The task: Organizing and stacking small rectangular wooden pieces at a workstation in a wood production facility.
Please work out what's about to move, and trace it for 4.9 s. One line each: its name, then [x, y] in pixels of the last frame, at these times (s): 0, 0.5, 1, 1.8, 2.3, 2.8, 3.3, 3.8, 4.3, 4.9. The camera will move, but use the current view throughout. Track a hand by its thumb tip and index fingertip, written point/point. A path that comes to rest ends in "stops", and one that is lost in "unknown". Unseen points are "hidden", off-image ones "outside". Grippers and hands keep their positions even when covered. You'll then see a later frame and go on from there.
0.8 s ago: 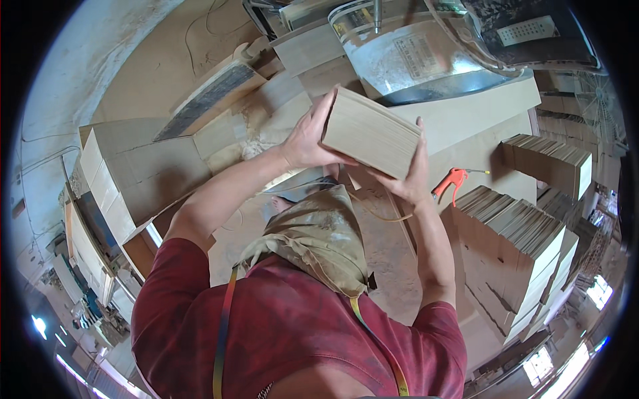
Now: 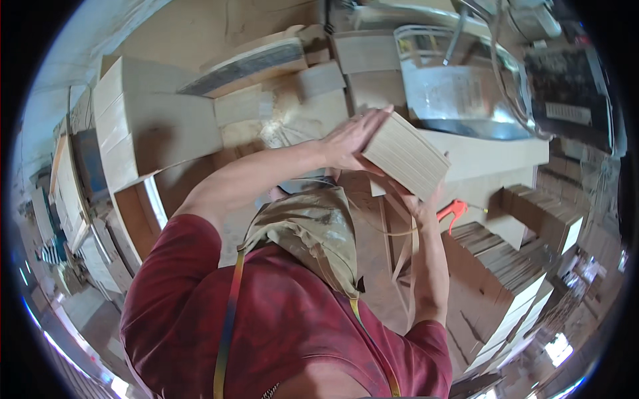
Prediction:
thick stack of wooden pieces: [405, 157] [233, 210] [144, 229] [133, 220] stops
thin bundle of wooden pieces: [243, 105] [243, 105] [243, 105] [243, 105] [252, 106] [260, 125] [238, 142] [349, 142] [396, 151] [227, 208]
small rectangular wooden piece: [321, 78] [321, 78] [321, 78] [321, 78] [322, 80] [313, 93] hidden hidden hidden hidden
left hand: [379, 175]/[392, 107] [235, 237]/[230, 203] [161, 244]/[172, 229] [167, 249]/[174, 232] [253, 116]/[248, 97] [257, 122]/[258, 114] [250, 153]/[235, 133] [351, 145]/[357, 116] [386, 149]/[383, 138] [240, 219]/[243, 213]
right hand: [392, 186]/[439, 154] [269, 205]/[273, 168] [150, 198]/[153, 190] [251, 158]/[256, 148] [328, 90]/[331, 75] [315, 106]/[319, 100] [261, 155]/[262, 150] [384, 156]/[376, 128] [409, 166]/[427, 145] [255, 169]/[253, 159]

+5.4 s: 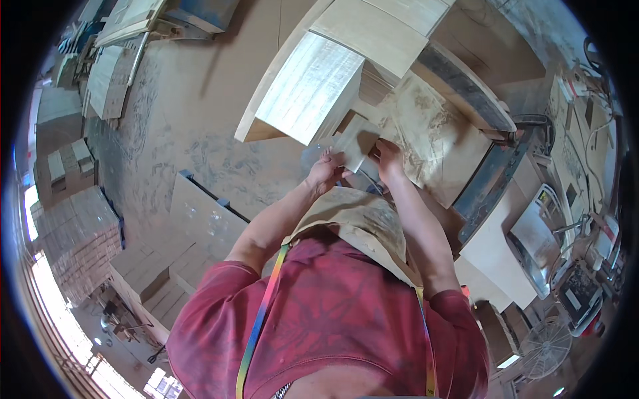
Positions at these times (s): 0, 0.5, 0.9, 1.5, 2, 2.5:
thin bundle of wooden pieces: [354, 143] [359, 124] stops
flat rectangular wooden board: [526, 180] [526, 180] [526, 180] [524, 175] [513, 160] [513, 160]
left hand: [344, 159]/[348, 155] [343, 139]/[346, 136] [355, 164]/[355, 165] [518, 172]/[510, 174] [458, 144]/[452, 149] [342, 177]/[342, 183]
right hand: [378, 141]/[375, 139] [360, 131]/[358, 127] [421, 159]/[418, 155] [444, 240]/[440, 235] [495, 184]/[486, 178] [501, 153]/[492, 146]

